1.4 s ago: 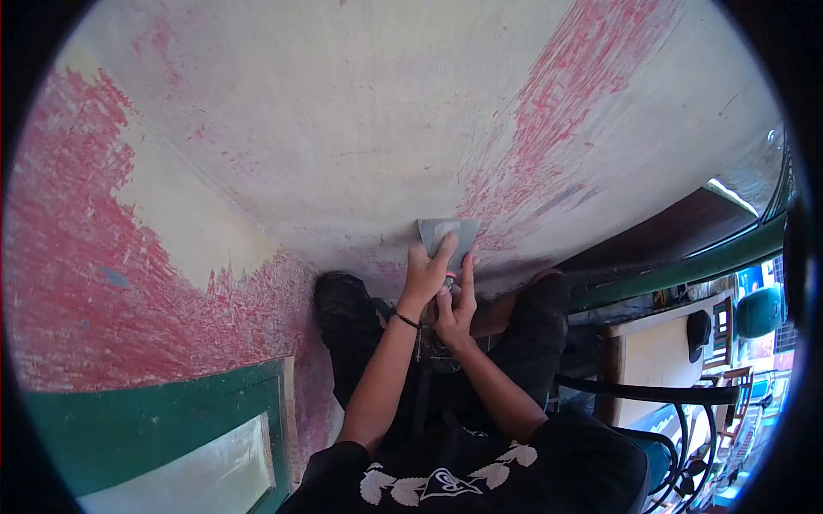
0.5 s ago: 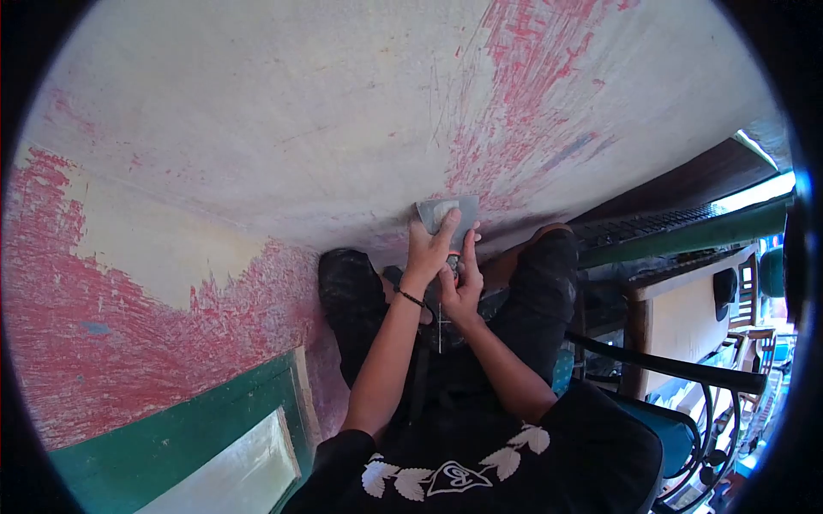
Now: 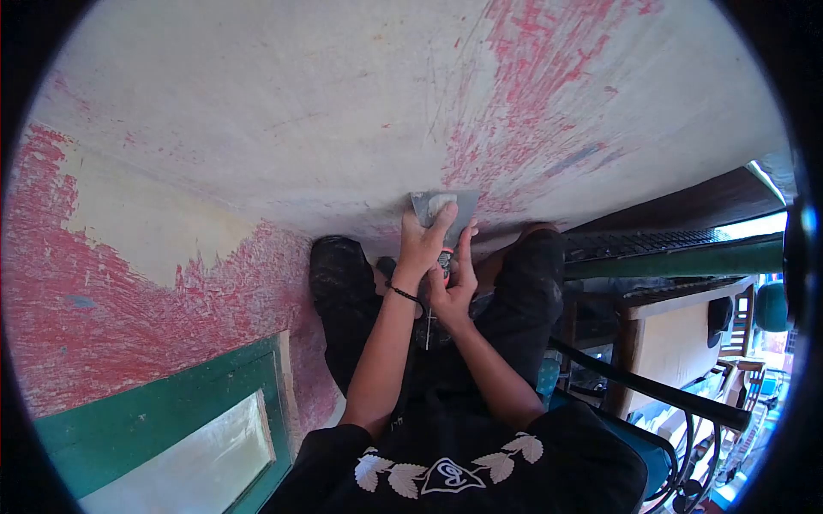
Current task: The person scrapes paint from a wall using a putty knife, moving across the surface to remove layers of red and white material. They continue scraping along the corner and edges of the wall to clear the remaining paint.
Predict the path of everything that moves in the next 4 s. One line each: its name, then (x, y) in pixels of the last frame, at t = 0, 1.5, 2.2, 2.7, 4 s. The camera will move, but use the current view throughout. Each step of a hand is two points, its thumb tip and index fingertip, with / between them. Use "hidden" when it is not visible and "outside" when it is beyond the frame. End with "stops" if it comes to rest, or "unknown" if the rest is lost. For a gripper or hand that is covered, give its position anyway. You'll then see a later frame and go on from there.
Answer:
left hand: (453, 204)/(458, 206) (453, 204)/(454, 205) (452, 203)/(454, 206) (449, 205)/(453, 209) (432, 202)/(438, 203)

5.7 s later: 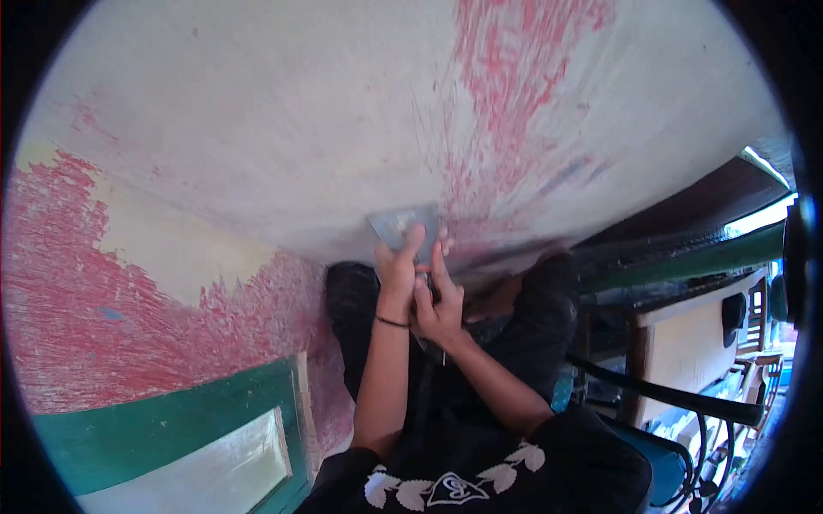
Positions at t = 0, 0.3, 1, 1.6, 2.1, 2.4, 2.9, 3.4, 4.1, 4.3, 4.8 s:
metal putty knife with black and orange handle: (413, 238) (412, 249) (411, 221) (409, 253) (410, 239) (409, 237) (412, 227) (409, 215) (409, 246) (407, 246) (394, 195)
left hand: (417, 219)/(423, 219) (418, 237)/(422, 234) (414, 207)/(424, 207) (414, 239)/(417, 238) (411, 226)/(417, 224) (412, 226)/(417, 223) (410, 215)/(418, 211) (399, 193)/(418, 196) (413, 231)/(416, 226) (413, 233)/(416, 229) (395, 172)/(406, 166)
right hand: (420, 277)/(436, 240) (421, 290)/(438, 256) (421, 269)/(438, 228) (416, 293)/(431, 258) (422, 285)/(432, 249) (424, 284)/(436, 245) (427, 279)/(433, 239) (427, 269)/(439, 222) (418, 289)/(432, 251) (418, 290)/(431, 253) (420, 253)/(428, 203)

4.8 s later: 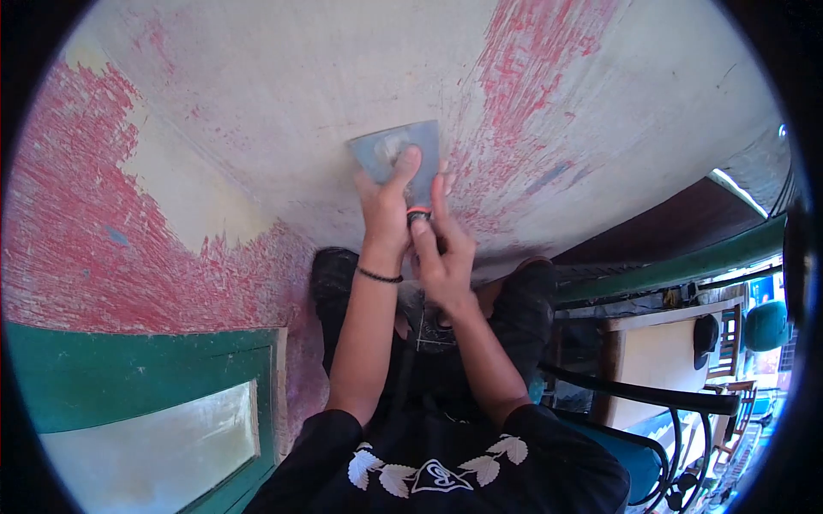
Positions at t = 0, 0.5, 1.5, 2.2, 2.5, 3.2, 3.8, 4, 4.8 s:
metal putty knife with black and orange handle: (406, 171) (407, 223) (421, 172) (423, 170) (416, 230) (424, 188) (410, 170) (416, 218) (421, 217)
left hand: (414, 148)/(420, 147) (411, 209)/(415, 207) (424, 149)/(428, 148) (423, 142)/(429, 143) (420, 213)/(421, 210) (428, 167)/(432, 164) (412, 144)/(417, 144) (418, 202)/(422, 201) (424, 197)/(426, 197)
right hand: (421, 226)/(432, 184) (417, 273)/(427, 242) (435, 245)/(449, 199) (439, 242)/(457, 196) (427, 280)/(439, 247) (443, 249)/(454, 211) (431, 240)/(440, 197) (430, 270)/(441, 239) (432, 280)/(445, 249)

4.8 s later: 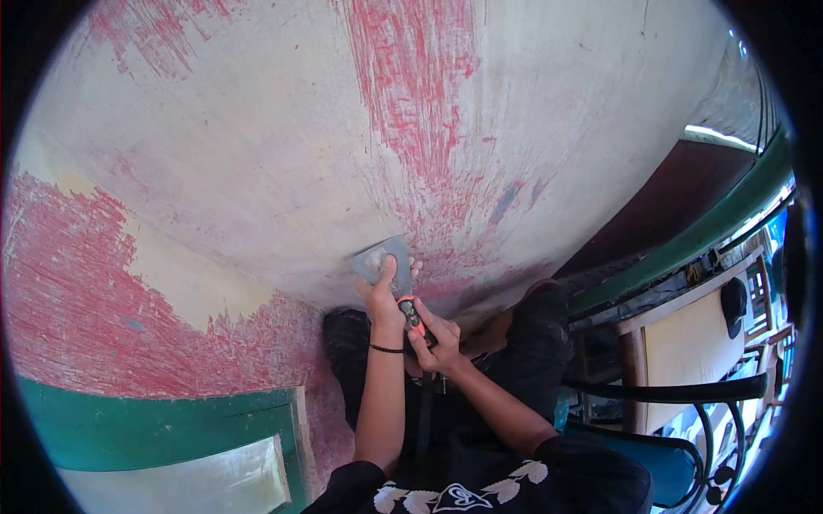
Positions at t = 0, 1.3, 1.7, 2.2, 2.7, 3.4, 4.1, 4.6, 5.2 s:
metal putty knife with black and orange handle: (392, 271) (391, 274) (385, 270) (380, 257) (380, 271) (364, 242) (393, 278) (393, 276) (439, 281)
left hand: (389, 252)/(395, 250) (388, 257)/(393, 254) (384, 251)/(390, 250) (373, 239)/(378, 235) (377, 250)/(379, 249) (353, 220)/(358, 217) (387, 259)/(389, 257) (389, 262)/(392, 260) (354, 303)/(379, 282)
right hand: (414, 327)/(419, 297) (415, 328)/(415, 298) (405, 326)/(408, 296) (407, 317)/(409, 285) (405, 330)/(406, 298) (405, 304)/(401, 268) (415, 324)/(415, 296) (418, 319)/(419, 292) (458, 329)/(461, 305)

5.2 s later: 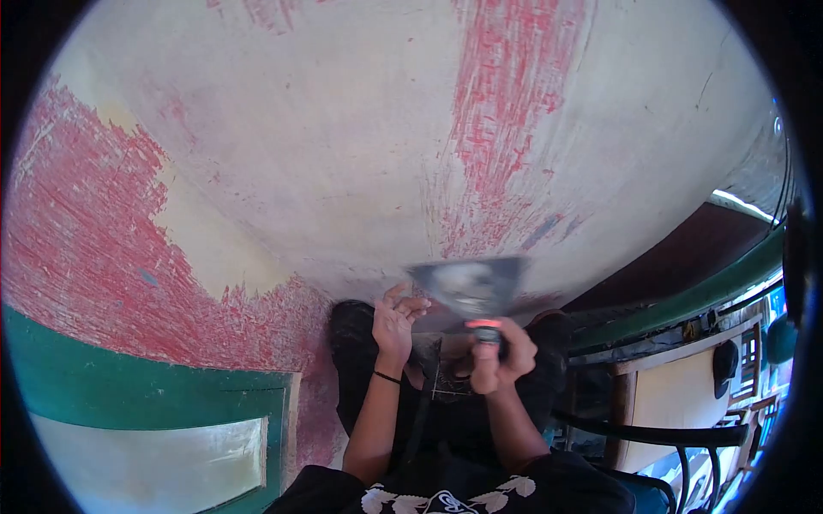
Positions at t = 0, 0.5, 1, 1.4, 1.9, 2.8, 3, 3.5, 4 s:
metal putty knife with black and orange handle: (475, 293) (491, 280) (468, 262) (465, 261) (473, 247) (252, 352) (239, 332) (237, 321) (261, 329)
left hand: (375, 300)/(402, 284) (408, 318)/(428, 312) (359, 337)/(380, 328) (357, 381)/(369, 371) (334, 369)/(349, 356) (239, 351)/(250, 349) (225, 327)/(240, 326) (225, 312)/(225, 310) (257, 332)/(266, 331)
right hand: (485, 342)/(491, 319) (502, 328)/(507, 311) (482, 312)/(487, 295) (489, 310)/(490, 293) (501, 304)/(490, 305) (296, 383)/(282, 355) (291, 363)/(275, 333) (292, 353)/(276, 324) (310, 356)/(297, 327)

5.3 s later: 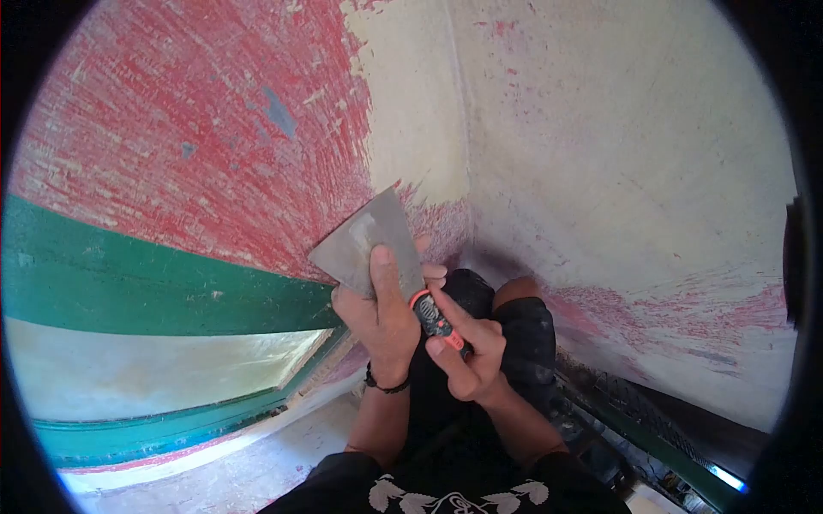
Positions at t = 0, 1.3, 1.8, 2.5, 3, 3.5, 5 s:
metal putty knife with black and orange handle: (386, 261) (393, 251) (389, 256) (445, 242) (453, 245) stops
left hand: (379, 242)/(407, 231) (388, 228)/(404, 216) (391, 244)/(397, 228) (447, 234)/(447, 225) (458, 227)/(462, 223) stops
right hand: (435, 339)/(441, 284) (445, 341)/(444, 282) (428, 336)/(434, 286) (471, 268)/(463, 214) (465, 268)/(466, 225) stops

